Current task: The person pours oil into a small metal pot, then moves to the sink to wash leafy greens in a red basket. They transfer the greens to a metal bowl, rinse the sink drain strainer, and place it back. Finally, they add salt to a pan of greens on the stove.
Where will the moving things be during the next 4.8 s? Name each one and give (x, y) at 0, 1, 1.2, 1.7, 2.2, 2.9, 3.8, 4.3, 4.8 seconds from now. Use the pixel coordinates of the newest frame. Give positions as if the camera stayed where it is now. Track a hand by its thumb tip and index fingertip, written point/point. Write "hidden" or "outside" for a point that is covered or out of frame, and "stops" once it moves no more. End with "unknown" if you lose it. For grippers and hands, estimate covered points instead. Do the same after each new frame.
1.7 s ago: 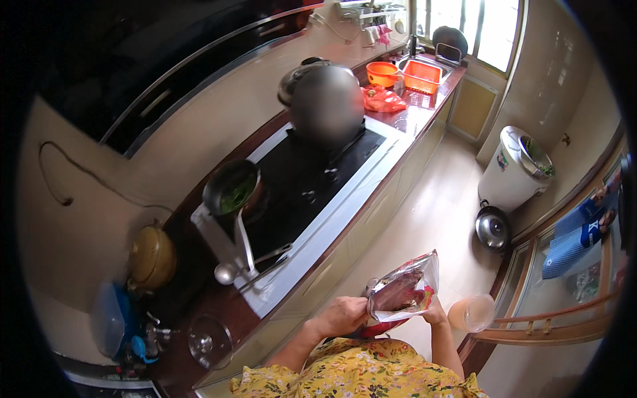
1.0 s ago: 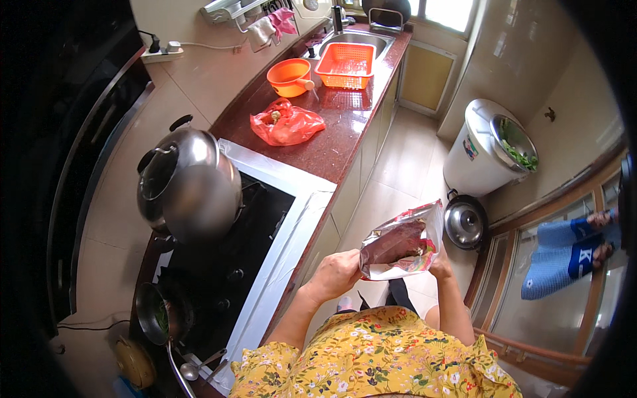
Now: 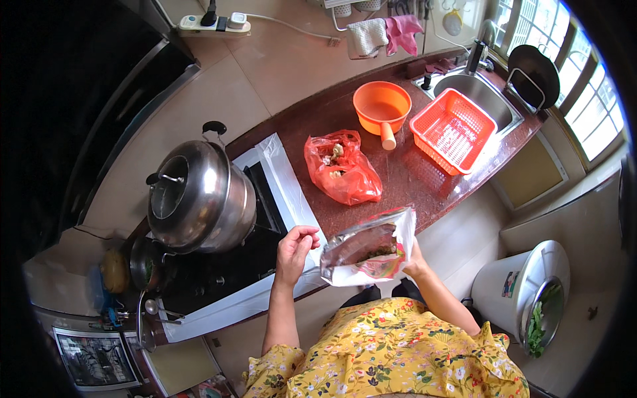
red and white foil-lined bag: (368, 250) (366, 220) (366, 220) (366, 220) (366, 220) (366, 220) (366, 220) (366, 220) (373, 235)
red plastic bag of scraps: (341, 168) (344, 169) (343, 170) (339, 145) (336, 134) (328, 145) (301, 124) (314, 104) (338, 139)
left hand: (310, 237)/(317, 231) (338, 180)/(339, 169) (333, 180)/(335, 174) (298, 147)/(301, 144) (311, 117)/(314, 106) (305, 119)/(301, 116) (312, 128)/(301, 118) (329, 153)/(305, 126) (326, 228)/(317, 217)
right hand: (382, 261)/(386, 222) (345, 139)/(343, 138) (340, 137)/(340, 135) (339, 83)/(339, 83) (316, 97)/(315, 95) (345, 146)/(319, 114) (306, 106)/(300, 93) (335, 124)/(324, 113) (353, 171)/(334, 153)

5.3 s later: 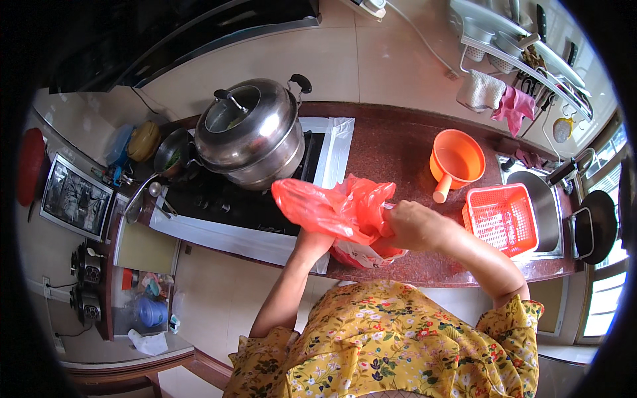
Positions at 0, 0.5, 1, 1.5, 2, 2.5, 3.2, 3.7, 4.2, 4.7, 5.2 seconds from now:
red and white foil-lined bag: (364, 254) (362, 250) (377, 250) (370, 234) (375, 244) (393, 198) (436, 158) stops
red plastic bag of scraps: (343, 209) (373, 212) (373, 222) (362, 231) (380, 248) (401, 197) (442, 148) (440, 143) stops
red plastic basket: (501, 220) (501, 220) (501, 220) (501, 220) (501, 220) (497, 225) (494, 227) (518, 224) (588, 217) (575, 213) (572, 221)
left hand: (343, 212)/(343, 204) (350, 210)/(351, 214) (348, 211)/(347, 217) (343, 217)/(344, 219) (330, 226)/(332, 224) (354, 170)/(361, 173) (423, 165)/(415, 164) (386, 219)/(385, 212) (387, 245)/(388, 242) (428, 258)/(428, 257) (432, 253)/(432, 251)
right hand: (389, 243)/(394, 228) (390, 256)/(379, 251) (391, 202)/(401, 187) (381, 258)/(384, 254) (420, 265)/(421, 249) (493, 255)/(493, 264) (490, 264)/(493, 261) (517, 265)/(516, 258) (571, 245)/(573, 235) (561, 242)/(561, 229) (558, 247)/(558, 236)

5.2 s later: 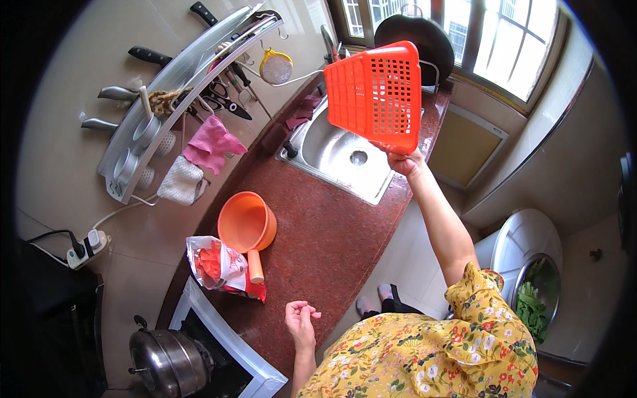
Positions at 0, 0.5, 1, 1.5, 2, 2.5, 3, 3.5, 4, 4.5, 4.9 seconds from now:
red plastic basket: (374, 98) (324, 157) (306, 163) (318, 169) (318, 175) (316, 174) (315, 178) (312, 181) (331, 159) (353, 129) (357, 130)
round metal drain strainer: (358, 157) (358, 157) (358, 157) (358, 157) (357, 164) (356, 157) (358, 143) (360, 145) hidden hidden hidden
left hand: (305, 304)/(304, 303) (325, 248)/(307, 239) (309, 213)/(298, 204) (300, 216)/(288, 214) (307, 226)/(296, 225) (315, 231)/(301, 230) (318, 244)/(304, 240) (311, 247)/(298, 242) (316, 206)/(311, 202) (326, 167)/(327, 167) (333, 166)/(334, 165)
right hand: (391, 136)/(380, 128) (358, 193)/(351, 185) (348, 188)/(339, 179) (371, 167)/(369, 168) (360, 168)/(360, 171) (372, 171)/(370, 171) (372, 151)/(371, 152) (376, 162)/(375, 162) (361, 130)/(357, 131) (350, 89)/(354, 96) (351, 90)/(358, 93)

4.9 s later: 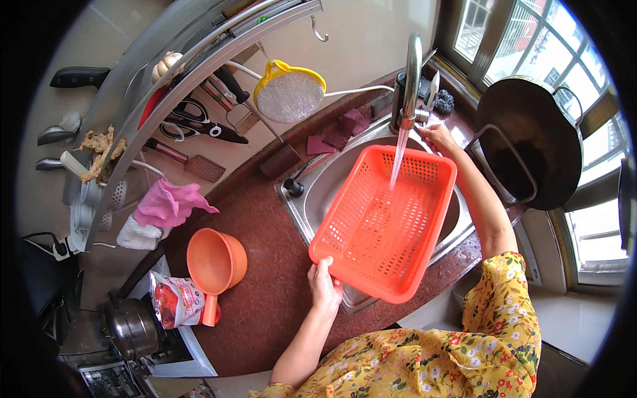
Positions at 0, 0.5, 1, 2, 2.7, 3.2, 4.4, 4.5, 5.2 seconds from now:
red plastic basket: (384, 222) (360, 218) (337, 205) (327, 224) (319, 254) (390, 328) outside outside (398, 388)
round metal drain strainer: hidden hidden (374, 241) (388, 238) (375, 372) outside outside outside outside
left hand: (327, 257)/(331, 253) (314, 263)/(316, 261) (315, 274)/(307, 280) (305, 297)/(298, 298) (272, 290)/(266, 292) (313, 339)/(319, 326) outside outside (340, 386)/(338, 384)
right hand: (418, 129)/(424, 138) (421, 122)/(423, 128) (401, 208)/(400, 208) (396, 235)/(393, 235) (370, 309)/(371, 308) outside outside outside outside

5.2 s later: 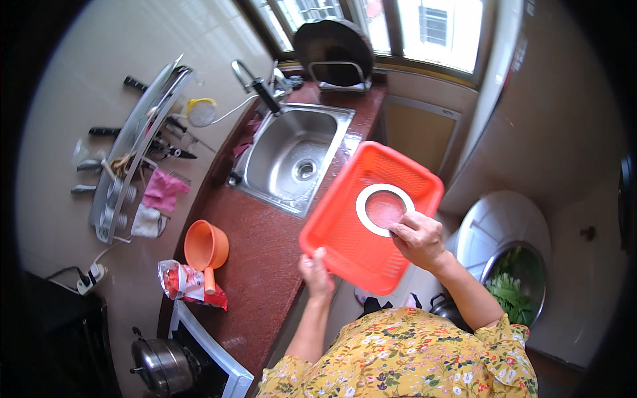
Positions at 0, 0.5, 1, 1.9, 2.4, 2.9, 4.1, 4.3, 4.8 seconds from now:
red plastic basket: (370, 217) (219, 205) (334, 185) (460, 228) (475, 234) (503, 260) (495, 238) (491, 234) (489, 235)
round metal drain strainer: (385, 209) (302, 233) (298, 235) (290, 239) stops
bunch of leafy greens: (510, 296) (510, 296) (510, 296) (490, 304) (516, 317) (560, 310) (512, 246) (509, 239) (507, 239)
few loose green leaves: hidden hidden hidden hidden (498, 313) (498, 313) (498, 313) (488, 310) (503, 291)
left hand: (321, 247)/(320, 248) (188, 263)/(186, 256) (251, 216)/(258, 206) (411, 237)/(410, 231) (430, 229)/(429, 225) (470, 242)/(468, 241) (455, 220)/(456, 215) (449, 216)/(449, 215) (448, 222)/(447, 217)
right hand: (397, 231)/(400, 231) (306, 244)/(308, 246) (359, 269)/(365, 252) (477, 322)/(501, 301) (511, 330)/(522, 317) (552, 334)/(558, 316) (497, 318)/(497, 314) (481, 323)/(480, 320) (487, 300)/(490, 294)

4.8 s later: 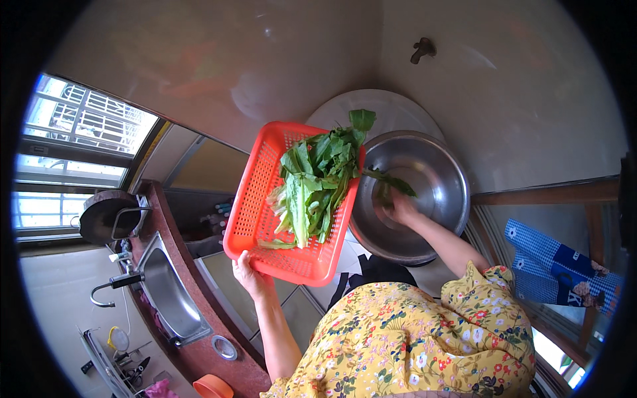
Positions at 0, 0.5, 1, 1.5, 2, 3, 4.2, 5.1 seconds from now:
red plastic basket: (294, 203) (298, 201) (306, 194) (315, 190) (303, 187) (315, 183) (175, 297) (175, 351)
bunch of leafy greens: (317, 179) (315, 181) (318, 187) (320, 194) (323, 168) (335, 175) (153, 283) (151, 351)
few loose green leaves: (386, 194) (384, 185) (398, 179) (324, 174) hidden hidden hidden hidden
large stainless steel bowl: (408, 197) (408, 197) (408, 197) (408, 197) (408, 197) (401, 195) (310, 225) (198, 258)
left hand: (244, 252)/(242, 248) (251, 248)/(250, 243) (258, 229)/(257, 225) (266, 219)/(266, 215) (252, 230)/(251, 224) (260, 218)/(260, 212) (179, 362)/(173, 346) outside/(184, 391)
right hand: (391, 206)/(389, 197) (390, 191)/(396, 184) (434, 173)/(441, 168) (348, 183)/(345, 160) (387, 192)/(398, 189) (451, 191)/(469, 179) (380, 234)/(377, 231) (248, 263)/(244, 257)

